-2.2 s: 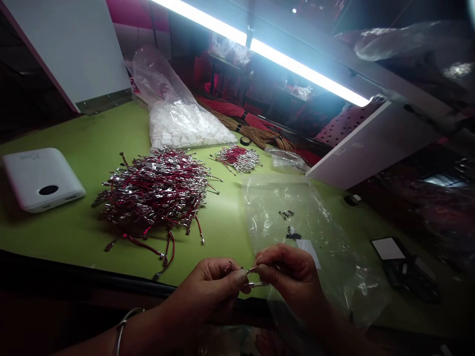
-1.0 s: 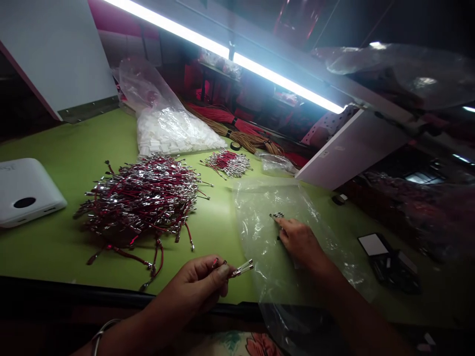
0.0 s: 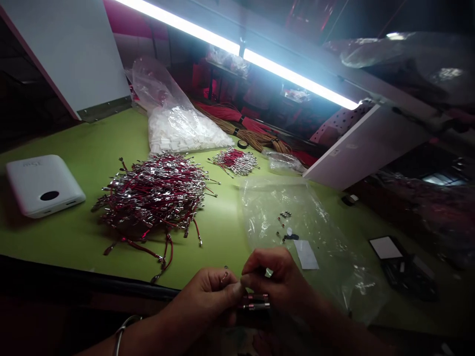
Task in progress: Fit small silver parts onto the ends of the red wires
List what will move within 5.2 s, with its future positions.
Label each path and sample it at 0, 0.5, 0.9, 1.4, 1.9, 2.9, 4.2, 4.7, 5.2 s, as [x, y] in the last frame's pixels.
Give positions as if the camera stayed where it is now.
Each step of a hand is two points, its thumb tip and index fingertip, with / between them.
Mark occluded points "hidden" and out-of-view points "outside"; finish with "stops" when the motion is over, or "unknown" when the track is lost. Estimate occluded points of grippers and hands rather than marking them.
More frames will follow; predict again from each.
small bunch of red wires with silver ends: [245, 298] [244, 280] [246, 293] [247, 311] [246, 257] [235, 155] hidden hidden hidden
left hand: [251, 286]/[237, 307] [245, 269]/[241, 290] [250, 278]/[238, 307] [252, 292]/[249, 325] [242, 258]/[240, 271] [242, 156]/[243, 151] [164, 188]/[173, 185] [166, 180]/[168, 181] [166, 179]/[167, 180]
right hand: [242, 279]/[247, 286] [283, 234]/[278, 232] [250, 256]/[252, 258] [243, 280]/[247, 286] [259, 248]/[257, 245] [256, 246]/[256, 252] stops

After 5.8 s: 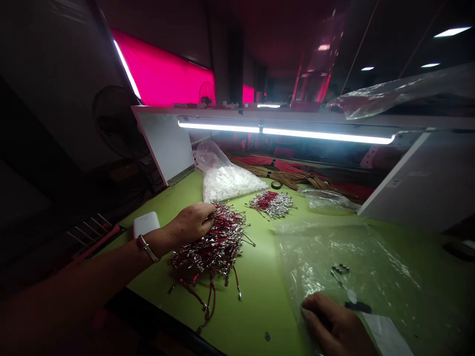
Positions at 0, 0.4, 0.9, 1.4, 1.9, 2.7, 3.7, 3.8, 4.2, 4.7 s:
thick bunch of red wires with silver ends: [212, 214] [210, 214] [210, 202] [209, 205] [190, 198] [223, 267] [235, 288] [237, 289] [235, 291] [253, 313]
single red wire with silver ends: hidden hidden hidden hidden hidden [275, 283] [307, 330] [298, 332] [289, 331] [267, 323]
left hand: [210, 219]/[213, 222] [210, 218]/[212, 221] [212, 208]/[213, 208] [207, 212]/[203, 215] [196, 204]/[193, 205] [230, 262]/[226, 262] [243, 287]/[242, 288] [244, 288]/[242, 287] [246, 293]/[242, 292] [262, 320]/[262, 320]
right hand: [304, 310]/[307, 322] [304, 310]/[307, 322] [304, 309]/[307, 321] [304, 309]/[306, 321] [304, 309]/[305, 320] [317, 317]/[306, 290] [291, 305]/[300, 322] [289, 307]/[298, 321] [301, 350]/[283, 343] outside/[261, 342]

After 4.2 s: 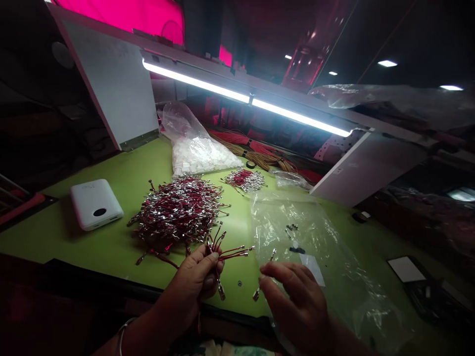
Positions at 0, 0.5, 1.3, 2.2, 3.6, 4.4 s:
thick bunch of red wires with silver ends: [215, 254] [233, 268] [239, 275] [249, 293] [235, 307] [238, 311]
single red wire with silver ends: [264, 274] [244, 273] hidden hidden hidden hidden
left hand: [226, 254]/[220, 254] [241, 271]/[239, 272] [245, 274]/[254, 279] [257, 301]/[260, 309] [249, 341]/[263, 330] [254, 343]/[256, 331]
right hand: [272, 285]/[260, 283] [248, 296]/[240, 287] [262, 309]/[248, 295] [263, 270]/[251, 254] [252, 287]/[244, 267] [243, 312]/[240, 310]

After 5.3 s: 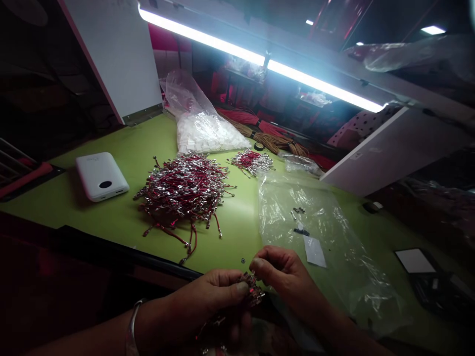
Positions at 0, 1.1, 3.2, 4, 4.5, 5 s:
thick bunch of red wires with silver ends: [249, 288] [250, 285] [235, 273] [222, 245] [236, 255] [236, 268]
pair of red wires with silver ends: hidden hidden [268, 259] [269, 275] [247, 274] hidden
left hand: [254, 285]/[259, 302] [255, 326]/[266, 297] [254, 286]/[259, 288] [240, 247]/[237, 259] [260, 261]/[248, 273] [256, 279]/[256, 287]
right hand: [252, 259]/[257, 276] [259, 253]/[270, 276] [287, 232]/[281, 246] [275, 237]/[275, 256] [258, 253]/[257, 265] [255, 259]/[251, 253]

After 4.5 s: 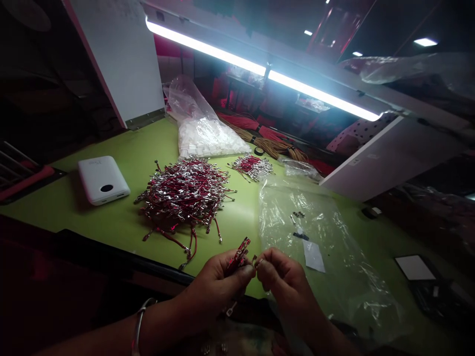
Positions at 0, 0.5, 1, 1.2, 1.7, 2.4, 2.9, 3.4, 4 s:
thick bunch of red wires with silver ends: [237, 260] [236, 274] [236, 281] [234, 279] [238, 254] [244, 243] [244, 247] [237, 238] [238, 241]
left hand: [261, 267]/[248, 279] [256, 286]/[256, 294] [256, 305]/[263, 296] [254, 292]/[257, 299] [256, 259]/[257, 264] [263, 249]/[253, 258] [264, 252]/[263, 265] [257, 241]/[246, 259] [258, 242]/[247, 260]
right hand: [259, 259]/[257, 271] [255, 265]/[251, 259] [244, 300]/[233, 256] [257, 276]/[249, 241] [268, 273]/[262, 251] [275, 230]/[274, 236] [270, 242]/[273, 252] [272, 239]/[270, 243] [285, 220]/[279, 220]

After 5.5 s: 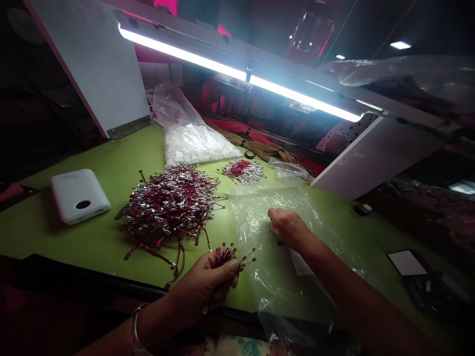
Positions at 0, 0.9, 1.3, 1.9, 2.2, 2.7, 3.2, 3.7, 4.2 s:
thick bunch of red wires with silver ends: [225, 259] [231, 276] [224, 260] [225, 265] [225, 271] [225, 276] [230, 270] [231, 256] [231, 244]
left hand: [242, 260]/[235, 274] [247, 283]/[243, 295] [239, 259]/[231, 272] [243, 267]/[237, 281] [245, 275]/[238, 293] [244, 285]/[235, 303] [252, 277]/[240, 289] unknown
right hand: [273, 224]/[268, 225] [246, 280]/[250, 286] [253, 255]/[251, 255] [253, 242]/[254, 243] [242, 259]/[247, 259] [241, 271]/[247, 276] [257, 268]/[256, 266] [435, 273]/[448, 272] [374, 252]/[395, 241]

